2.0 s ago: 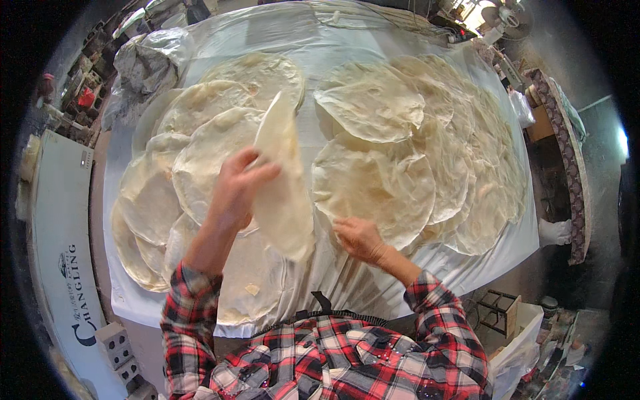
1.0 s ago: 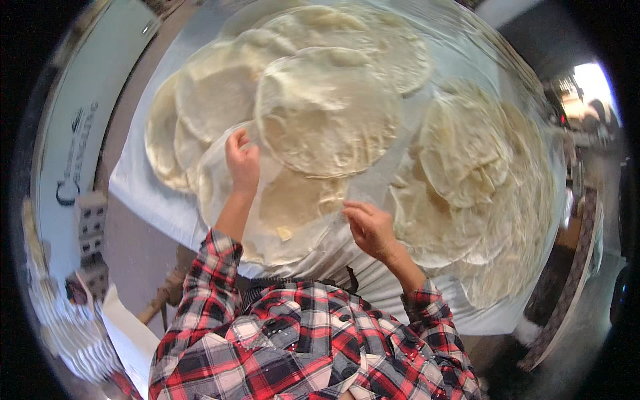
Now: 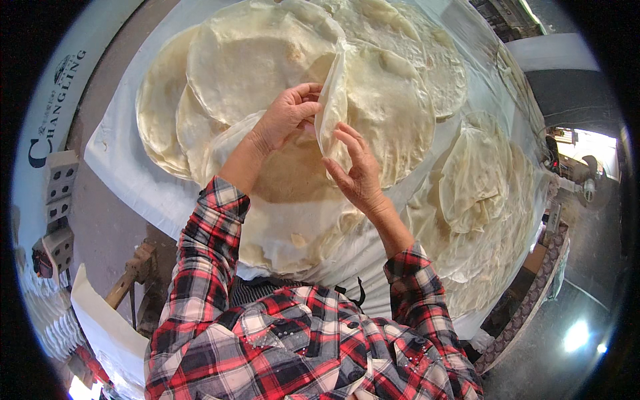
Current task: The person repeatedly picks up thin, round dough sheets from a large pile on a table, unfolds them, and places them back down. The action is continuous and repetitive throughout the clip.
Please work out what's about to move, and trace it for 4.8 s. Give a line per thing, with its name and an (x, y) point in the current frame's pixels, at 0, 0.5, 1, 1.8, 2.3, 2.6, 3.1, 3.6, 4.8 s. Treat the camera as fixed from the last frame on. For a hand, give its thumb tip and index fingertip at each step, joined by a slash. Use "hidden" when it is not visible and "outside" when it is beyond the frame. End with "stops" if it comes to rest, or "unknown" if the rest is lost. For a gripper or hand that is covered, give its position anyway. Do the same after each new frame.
thin round dough sheet with browned center: (362, 112) (363, 102) (439, 111) (503, 213) (499, 264) (503, 269) (476, 190) (491, 216) (491, 216)
thin round dough sheet with brown specks: hidden (339, 97) (395, 119) (352, 181) (510, 209) (503, 202) (473, 182) stops
thin round dough sheet: (288, 200) (288, 200) (288, 200) (288, 200) (288, 200) (288, 200) (288, 200) (383, 220) (376, 214)
left hand: (320, 107)/(330, 94) (332, 113)/(330, 77) (390, 114)/(395, 98) (279, 157)/(293, 126) (511, 185)/(515, 171) (487, 169)/(483, 148) (389, 203)/(392, 180) (338, 219)/(340, 190) (330, 178)/(334, 171)
right hand: (328, 160)/(339, 133) (353, 124)/(363, 112) (455, 136)/(456, 125) (546, 259)/(550, 248) (533, 287)/(539, 279) (534, 304)/(541, 299) (499, 263)/(507, 253) (337, 248)/(345, 229) (344, 222)/(347, 205)

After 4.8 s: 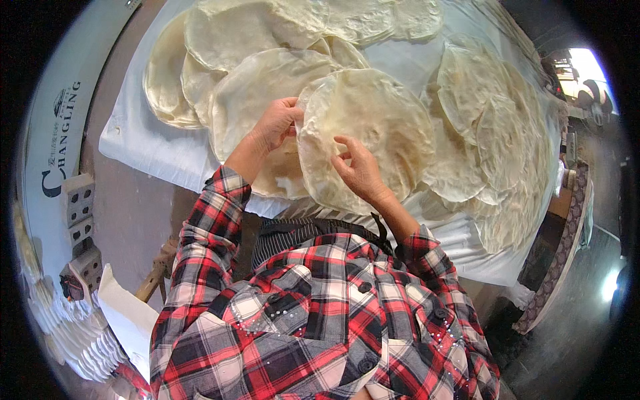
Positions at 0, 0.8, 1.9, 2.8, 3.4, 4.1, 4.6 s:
thin round dough sheet: (365, 135) (387, 133) (511, 208) (476, 165) stops
thin round dough sheet with brown spots: hidden (330, 123) (300, 88) (474, 85) (439, 76) stops
thin round dough sheet: hidden hidden hidden (377, 160) (377, 160) (246, 113) (241, 112)
left hand: (309, 112)/(314, 107) (327, 105)/(354, 78) (209, 86)/(241, 47) outside (277, 54)/(278, 47) (208, 129)/(205, 118) (214, 133)/(227, 123)
right hand: (336, 159)/(337, 141) (412, 124)/(395, 91) (563, 247)/(560, 235) (395, 189)/(395, 175) (359, 200)/(354, 186) (339, 165)/(331, 150) (249, 182)/(249, 145)

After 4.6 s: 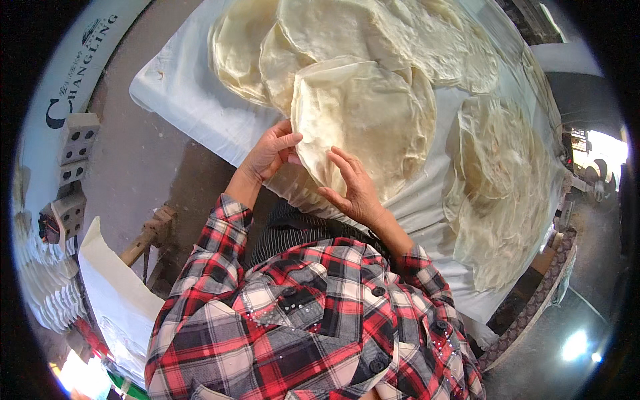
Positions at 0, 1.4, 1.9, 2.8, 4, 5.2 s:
thin round dough sheet: (350, 130) (354, 114) (360, 120) (412, 134) (564, 141) hidden
thin round dough sheet: hidden hidden (326, 116) (341, 103) (274, 105) (383, 137)
left hand: (299, 132)/(307, 123) (325, 144)/(332, 131) (310, 137)/(316, 128) (326, 151)/(326, 125) (201, 105)/(207, 87) (270, 101)/(284, 93)
right hand: (322, 191)/(332, 156) (328, 139)/(337, 142) (355, 134)/(348, 131) (410, 158)/(420, 132) (557, 166)/(562, 150) (415, 150)/(417, 137)

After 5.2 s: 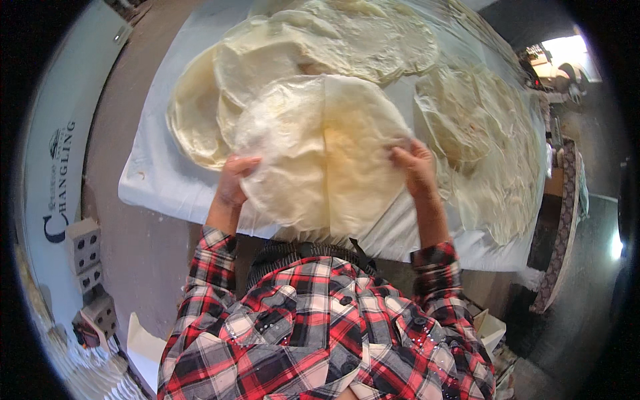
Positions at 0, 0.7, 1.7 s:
thin round dough sheet: (365, 152) (531, 128) (494, 141)
thin round dough sheet: (283, 152) (268, 152) (505, 67)
left hand: (259, 159)/(267, 148) (203, 158)/(217, 136) (480, 23)/(479, 25)
right hand: (396, 152)/(393, 139) (572, 131)/(571, 123) (452, 176)/(450, 167)

